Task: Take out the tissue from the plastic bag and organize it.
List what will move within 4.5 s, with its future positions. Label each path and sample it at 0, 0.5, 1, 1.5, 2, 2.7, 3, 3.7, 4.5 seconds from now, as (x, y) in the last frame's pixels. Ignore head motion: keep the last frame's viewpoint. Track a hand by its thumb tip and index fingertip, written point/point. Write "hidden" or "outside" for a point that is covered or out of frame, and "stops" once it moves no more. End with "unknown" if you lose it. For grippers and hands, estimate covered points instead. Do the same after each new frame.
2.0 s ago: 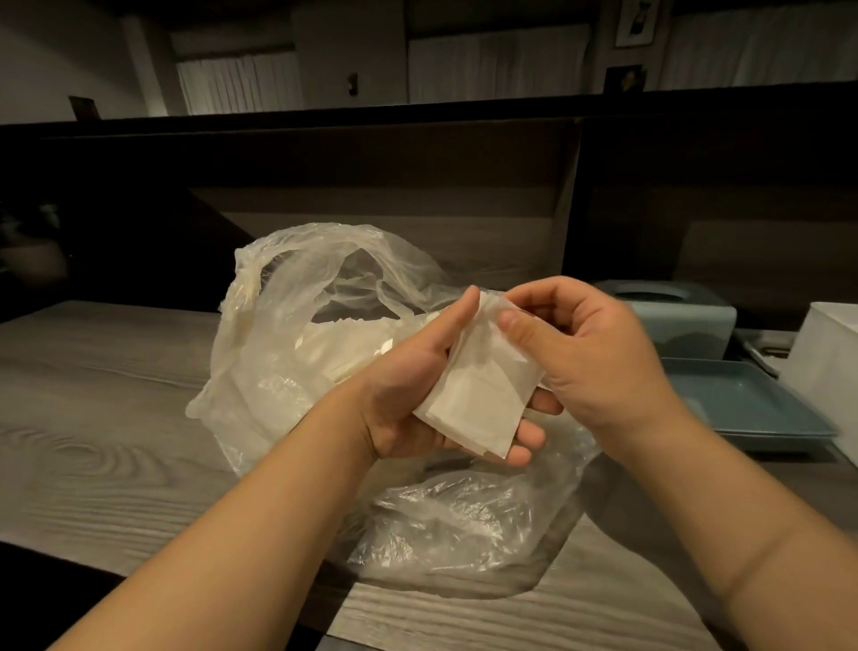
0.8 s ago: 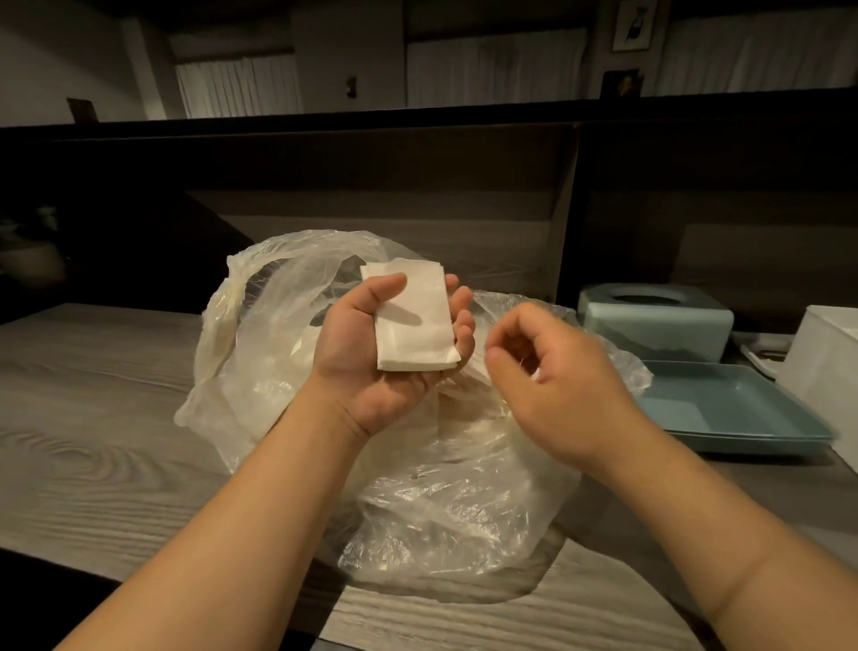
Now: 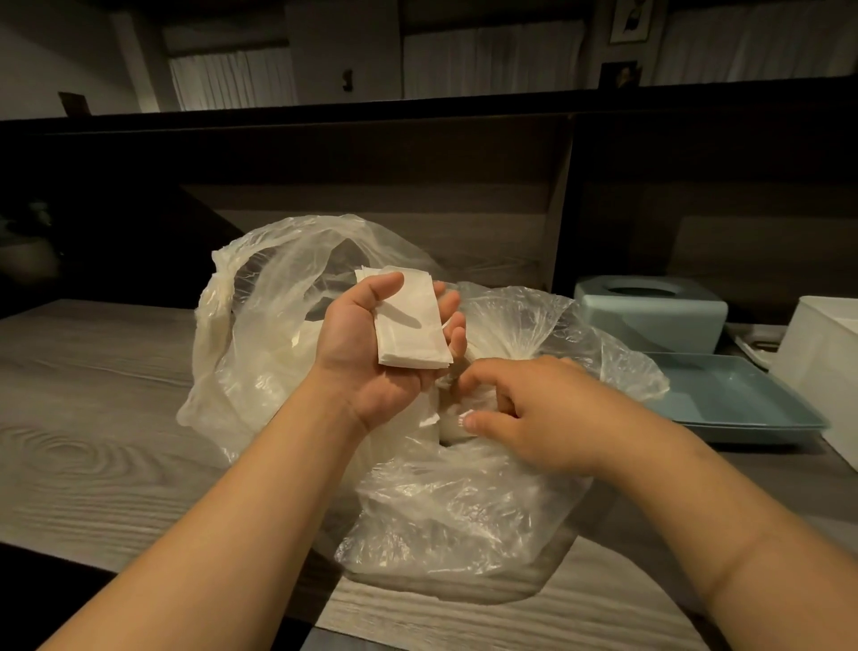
stack of folded white tissues: (408, 319) (410, 322) (412, 323) (412, 323) (414, 325) (414, 325) (414, 325) (419, 315) (437, 347)
folded white tissue: hidden hidden hidden (462, 394) (481, 410) (474, 393) (476, 404) (478, 359) (501, 341)
left hand: (409, 280)/(452, 286) (415, 283)/(456, 289) (420, 284)/(459, 289) (420, 287)/(460, 291) (421, 285)/(462, 291) (421, 287)/(459, 293) (424, 291)/(459, 296) (430, 292)/(463, 301) (463, 316)/(491, 324)
right hand: (454, 413)/(449, 385) (460, 391)/(462, 397) (470, 391)/(464, 398) (475, 370)/(476, 378) (473, 442)/(456, 387) (479, 378)/(486, 376) (487, 407)/(490, 394) (494, 328)/(483, 315) (520, 300)/(511, 292)

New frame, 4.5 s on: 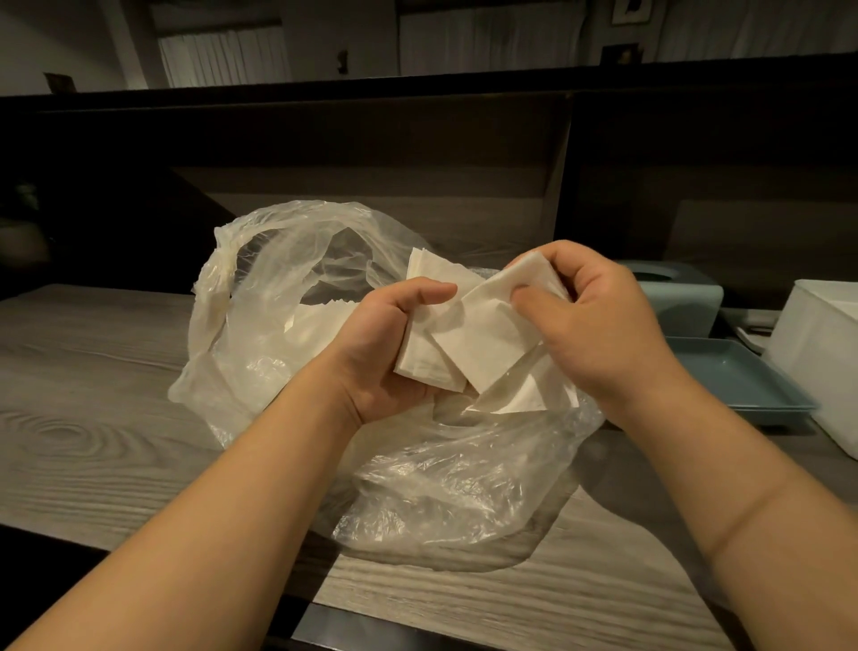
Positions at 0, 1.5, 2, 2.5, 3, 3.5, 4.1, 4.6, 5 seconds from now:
stack of folded white tissues: (432, 329) (457, 338) (417, 307) (421, 309) (419, 304) (432, 324) (456, 334) (455, 336) (436, 328)
folded white tissue: (496, 322) (461, 341) hidden hidden hidden hidden hidden hidden hidden
folded white tissue: (526, 389) (526, 389) (526, 389) (512, 390) (504, 375) (490, 317) (473, 328) (467, 337) (440, 334)
left hand: (458, 297)/(486, 306) (485, 325)/(521, 335) (427, 266)/(471, 284) (439, 271)/(471, 285) (432, 249)/(469, 276) (440, 252)/(505, 294) (461, 255)/(532, 315) (484, 292)/(526, 327) (456, 276)/(502, 315)
right hand: (516, 281)/(507, 272) (514, 263)/(506, 257) (473, 404)/(478, 364) (482, 400)/(478, 338) (468, 380)/(468, 367) (489, 282)/(484, 273) (487, 295)/(481, 302) (497, 294)/(508, 298) (447, 331)/(435, 330)

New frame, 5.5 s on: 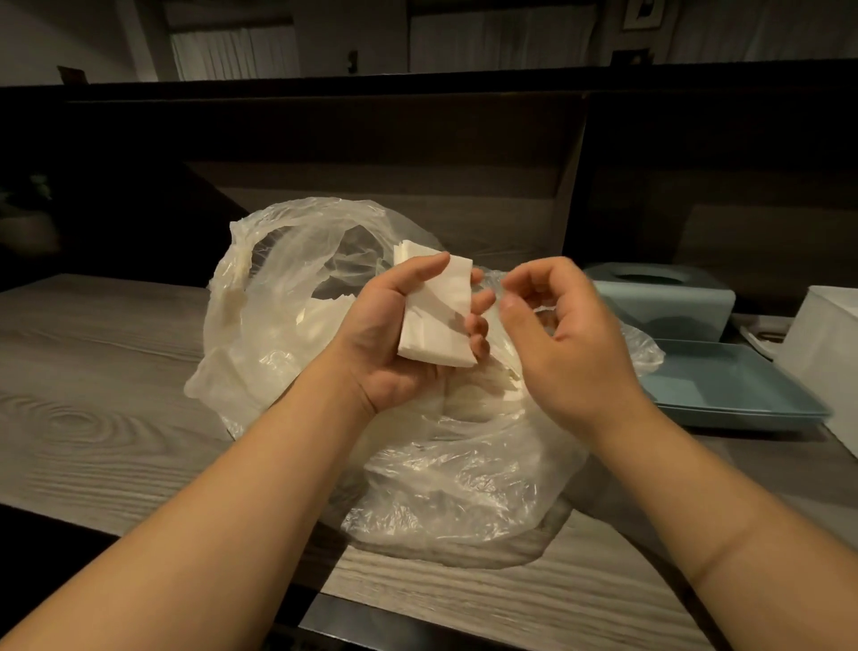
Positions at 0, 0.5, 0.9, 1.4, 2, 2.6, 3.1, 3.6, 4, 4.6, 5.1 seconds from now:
stack of folded white tissues: (436, 306) (409, 299) (411, 300) (410, 301) (411, 300) (409, 301) (410, 300) (412, 302) (411, 302) (429, 305) (462, 340)
folded white tissue: hidden hidden hidden hidden (486, 366) (482, 361) (482, 377) (483, 379) (495, 352) (492, 328) (480, 341)
left hand: (462, 263)/(495, 280) (425, 255)/(453, 270) (424, 255)/(452, 272) (424, 255)/(454, 270) (421, 255)/(452, 268) (422, 256)/(454, 269) (423, 258)/(452, 267) (426, 259)/(454, 269) (425, 262)/(452, 271) (450, 269)/(492, 291) (474, 246)/(548, 307)
right hand: (500, 290)/(501, 284) (459, 380)/(471, 344) (466, 352)/(465, 353) (508, 321)/(514, 332) (457, 378)/(475, 366) (476, 360)/(473, 365) (465, 399)/(466, 376) (472, 380)/(469, 377) (486, 364)/(503, 359) (526, 301)/(493, 287) (501, 309)/(503, 281)

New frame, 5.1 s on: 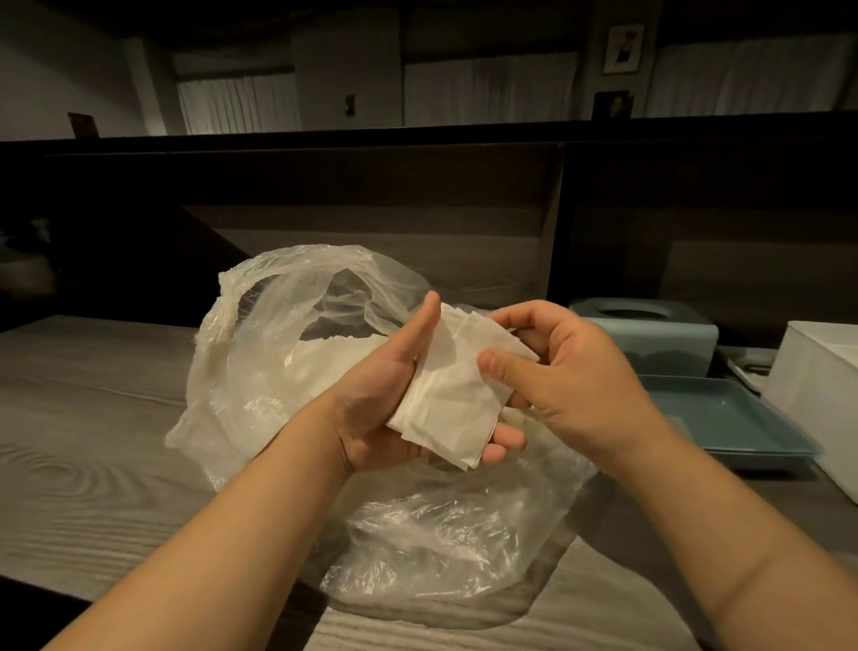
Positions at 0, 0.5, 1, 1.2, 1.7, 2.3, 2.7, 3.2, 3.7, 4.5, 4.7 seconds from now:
stack of folded white tissues: (445, 385) (450, 393) (440, 370) (430, 365) (428, 362) (427, 362) (426, 362) (426, 362) (431, 362) (453, 394) (452, 393)
folded white tissue: (463, 387) (460, 392) (444, 371) (434, 366) (432, 363) (431, 366) (431, 367) (434, 368) (484, 408) (457, 395) (456, 394)
left hand: (454, 294)/(529, 350) (457, 298)/(533, 377) (454, 298)/(500, 350) (443, 295)/(495, 349) (444, 300)/(485, 349) (451, 308)/(478, 348) (452, 309)/(478, 352) (451, 309)/(477, 356) (450, 313)/(481, 344) (500, 378)/(522, 393) (500, 377)/(525, 396)
right hand: (482, 354)/(483, 326) (477, 344)/(484, 339) (462, 358)/(480, 336) (427, 426)/(438, 382) (435, 399)/(440, 390) (430, 396)/(435, 394) (433, 399)/(435, 392) (445, 399)/(437, 383) (505, 353)/(503, 370) (475, 343)/(473, 322) (482, 332)/(479, 322)

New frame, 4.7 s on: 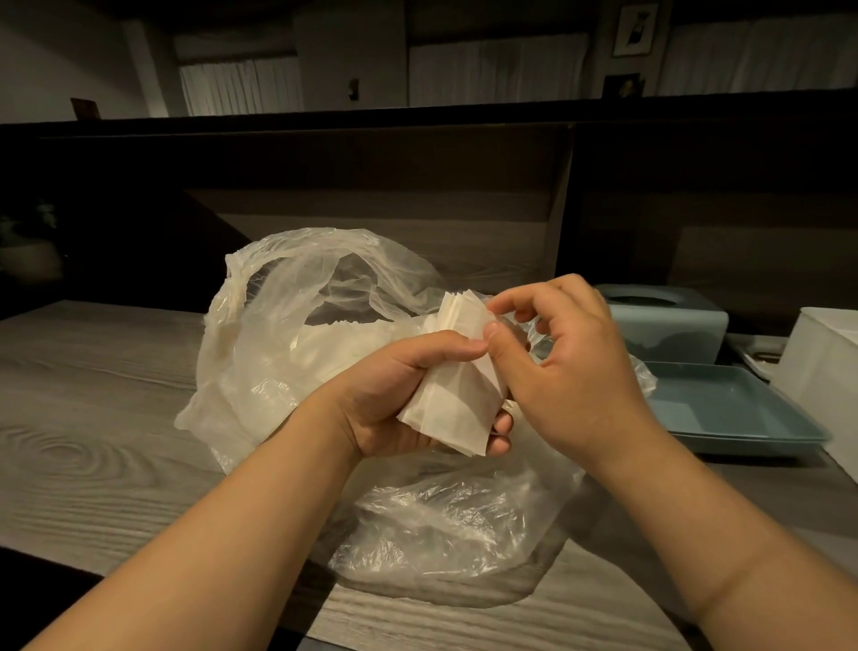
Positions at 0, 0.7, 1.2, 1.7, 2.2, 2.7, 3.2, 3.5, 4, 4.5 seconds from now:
stack of folded white tissues: (459, 376) (460, 378) (456, 366) (415, 325) (412, 327) (412, 329) (409, 326) (427, 349) (449, 372) (454, 389)
folded white tissue: hidden hidden hidden hidden (469, 410) (474, 390) (469, 374) (482, 326) (465, 372) (463, 369)
left hand: (507, 359)/(532, 380) (507, 367)/(530, 373) (486, 344)/(529, 357) (423, 287)/(466, 296) (419, 286)/(455, 297) (418, 286)/(454, 300) (422, 294)/(453, 301) (449, 322)/(492, 314) (481, 321)/(530, 351) (482, 312)/(530, 371)
right hand: (489, 315)/(486, 305) (497, 309)/(480, 279) (517, 296)/(508, 269) (467, 405)/(469, 394) (461, 411)/(460, 405) (474, 391)/(478, 381) (476, 359)/(477, 364) (503, 314)/(496, 295) (510, 333)/(478, 329) (491, 320)/(482, 305)

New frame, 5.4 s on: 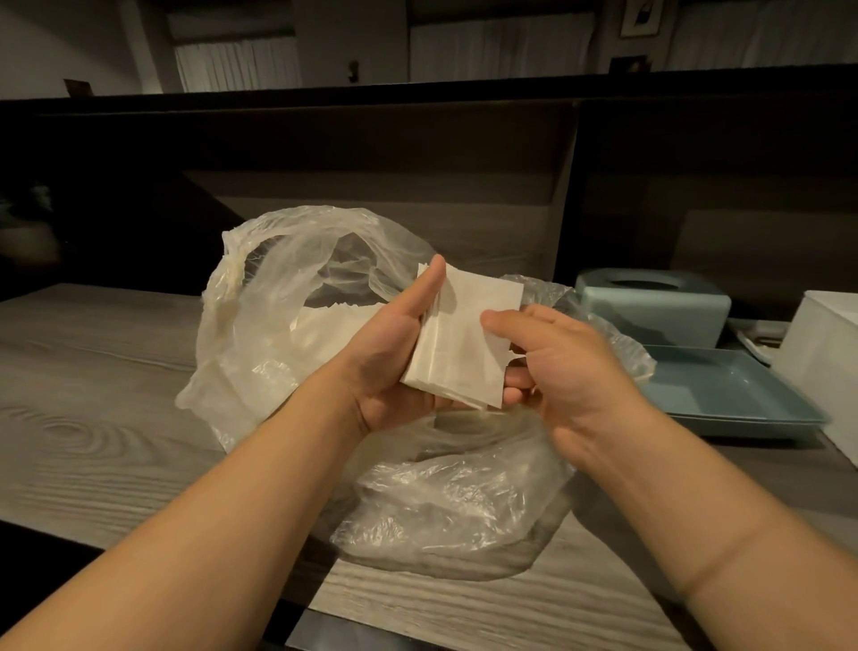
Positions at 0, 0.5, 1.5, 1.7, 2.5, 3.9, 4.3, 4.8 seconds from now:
stack of folded white tissues: (460, 340) (414, 305) (401, 297) (396, 294) (394, 296) (387, 295) stops
folded white tissue: (471, 337) (417, 305) (404, 295) (399, 291) (397, 294) (389, 292) stops
loose bunch of white tissues: hidden hidden (437, 397) (465, 370) (465, 366) (485, 339) (485, 340) (485, 351)
left hand: (450, 261)/(513, 313) (419, 249)/(462, 279) (398, 245)/(445, 271) (388, 241)/(437, 266) (386, 244)/(434, 267) (374, 244)/(417, 264) stops
right hand: (479, 316)/(480, 321) (474, 345)/(475, 350) (428, 394)/(443, 399) (483, 343)/(495, 343) (469, 397)/(444, 319) (477, 317)/(489, 298) (453, 360)/(485, 293) (485, 333)/(490, 321)

